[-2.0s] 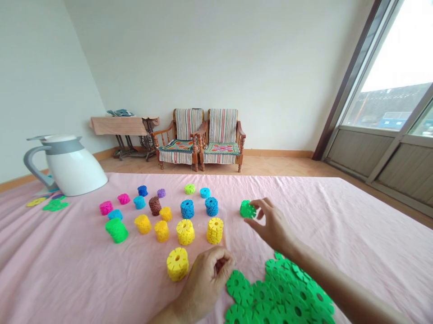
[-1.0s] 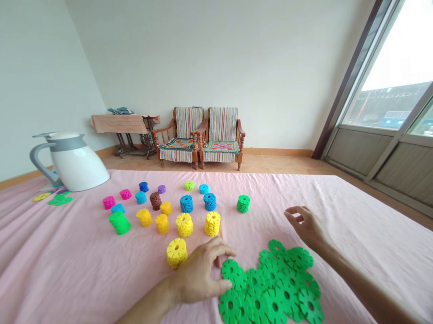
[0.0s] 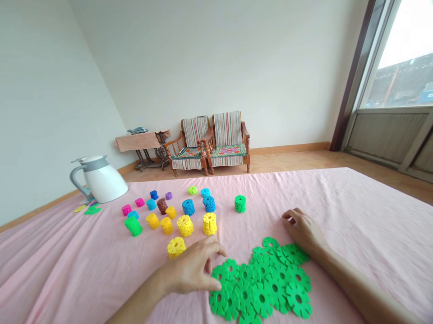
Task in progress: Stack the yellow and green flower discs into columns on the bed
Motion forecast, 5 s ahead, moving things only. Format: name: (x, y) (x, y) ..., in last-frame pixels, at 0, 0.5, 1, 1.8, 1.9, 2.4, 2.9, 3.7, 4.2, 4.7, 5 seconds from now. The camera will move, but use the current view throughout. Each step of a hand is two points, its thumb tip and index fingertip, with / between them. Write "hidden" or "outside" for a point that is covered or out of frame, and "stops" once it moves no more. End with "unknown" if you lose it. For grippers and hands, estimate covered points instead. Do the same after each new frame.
green flower disc: (222, 275) (218, 281) (216, 279) (207, 289) (207, 290) (218, 257) (236, 232) (235, 232) (235, 232) hidden hidden
green flower disc: (231, 268) (231, 268) (231, 268) (231, 268) (231, 268) (231, 268) (231, 268) (227, 271) (228, 244) (233, 233) (233, 233)
left hand: (217, 287)/(227, 262) (204, 298)/(235, 276) (208, 296)/(226, 278) (203, 315)/(216, 285) (202, 315)/(215, 285) (217, 274)/(223, 256) (235, 242)/(237, 234) (221, 286)/(237, 272) (223, 257)/(233, 244) (229, 236)/(235, 225) (202, 228)/(217, 213)

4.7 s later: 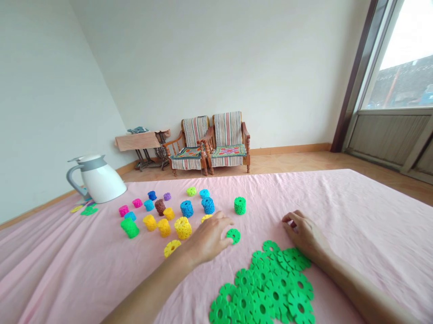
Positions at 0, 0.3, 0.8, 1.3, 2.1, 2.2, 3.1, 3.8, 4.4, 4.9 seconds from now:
green flower disc: (271, 248) (271, 248) (271, 248) (271, 248) (271, 248) (271, 248) (271, 246) (234, 234) stops
left hand: (229, 239)/(235, 227) (201, 231)/(217, 215) (211, 236)/(218, 224) (207, 234)/(215, 227) (222, 316)/(233, 299) (221, 301)/(234, 293) (228, 267)/(238, 262) (230, 268)/(239, 253) stops
right hand: (286, 223)/(283, 224) (286, 223)/(283, 225) (286, 223)/(284, 225) (286, 223)/(283, 224) (285, 223)/(284, 225) (286, 223)/(284, 225) (271, 243)/(271, 242) (244, 229)/(242, 230) (256, 231)/(253, 233) (316, 271)/(284, 252)

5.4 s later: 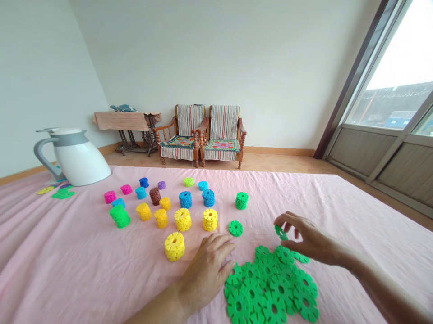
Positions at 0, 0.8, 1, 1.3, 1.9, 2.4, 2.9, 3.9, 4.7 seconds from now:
green flower disc: (281, 233) (235, 227) (235, 227) (235, 227) (235, 227) (235, 227) (235, 227) hidden hidden
green flower disc: (300, 257) (300, 257) (300, 257) (300, 253) (300, 248) (298, 255) (257, 225) (235, 226) (235, 226)
green flower disc: hidden (231, 273) (231, 273) (231, 273) (231, 273) (231, 273) (231, 273) (231, 273) (232, 262)
left hand: (234, 265)/(244, 250) (226, 263)/(239, 261) (225, 263)/(239, 259) (225, 261)/(238, 260) (223, 259)/(237, 256) (222, 260)/(236, 257) (224, 262)/(238, 259) (209, 261)/(221, 265) (227, 262)/(223, 269)
right hand: (286, 242)/(276, 231) (242, 231)/(239, 220) (269, 229)/(266, 226) (307, 259)/(294, 246) (303, 258)/(293, 246) (308, 262)/(290, 259) (255, 232)/(252, 221) (239, 263)/(237, 255) (242, 275)/(233, 264)

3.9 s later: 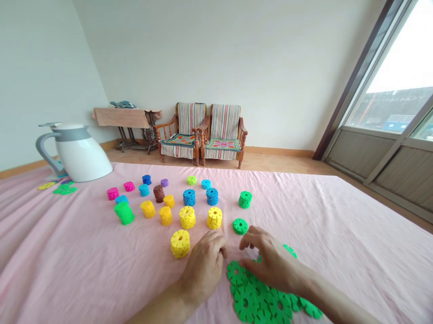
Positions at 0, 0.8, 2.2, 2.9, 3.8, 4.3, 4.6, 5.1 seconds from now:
green flower disc: (236, 272) (238, 260) (240, 224) stops
green flower disc: hidden hidden hidden (258, 290) (252, 292) (247, 256) (249, 255) (250, 245)
left hand: (215, 259)/(227, 263) (232, 260)/(229, 266) (227, 259)/(238, 232) (226, 259)/(240, 239) (228, 258)/(241, 245) (229, 260)/(243, 256) (229, 260)/(247, 253) (226, 261)/(242, 250)
right hand: (245, 261)/(242, 253) (247, 272)/(239, 262) (255, 230)/(246, 218) (268, 254)/(256, 247) (264, 305)/(250, 296) (259, 268)/(248, 261) (254, 264)/(245, 257) (250, 250)/(246, 246)

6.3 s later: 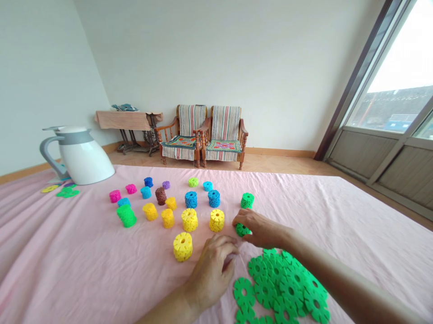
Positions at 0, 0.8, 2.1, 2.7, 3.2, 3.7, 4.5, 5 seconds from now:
green flower disc: (258, 267) (258, 268) (243, 225) (243, 225) (243, 225) hidden hidden hidden
green flower disc: hidden hidden (262, 265) (262, 265) (262, 265) (247, 225) (243, 224) (243, 224)
right hand: (246, 238)/(236, 232) (280, 282)/(250, 272) (258, 230)/(247, 214) (258, 231)/(245, 218) (280, 281)/(254, 266) (254, 233)/(244, 222) (285, 309)/(259, 291) (267, 312)/(256, 298)

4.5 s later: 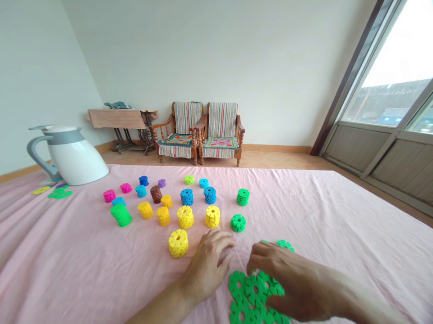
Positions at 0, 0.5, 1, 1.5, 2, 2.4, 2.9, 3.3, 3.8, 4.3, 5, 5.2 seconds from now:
green flower disc: (256, 290) (253, 286) (245, 257) (240, 218) (238, 218) (238, 218) (238, 218) hidden hidden hidden hidden hidden
green flower disc: (238, 284) (238, 284) (238, 284) (238, 284) (238, 284) (240, 285) (238, 262) (242, 217) stops
left hand: (226, 257)/(240, 249) (226, 257)/(240, 249) (225, 257)/(239, 250) (225, 258)/(239, 250) (231, 266)/(243, 257) (229, 301)/(254, 285) (230, 273)/(244, 263) (242, 223)/(249, 217) (226, 233)/(233, 237) (225, 240)/(237, 240) (227, 240)/(242, 233) (227, 239)/(242, 233)
right hand: (277, 299)/(253, 283) (260, 302)/(250, 290) (254, 272)/(247, 267) (241, 225)/(237, 217) (270, 222)/(266, 221) (286, 219)/(281, 220) (287, 221)/(281, 221) (287, 221)/(281, 220) (284, 218)/(274, 213) (260, 225)/(248, 208) (258, 227)/(245, 214) (258, 229)/(243, 216)

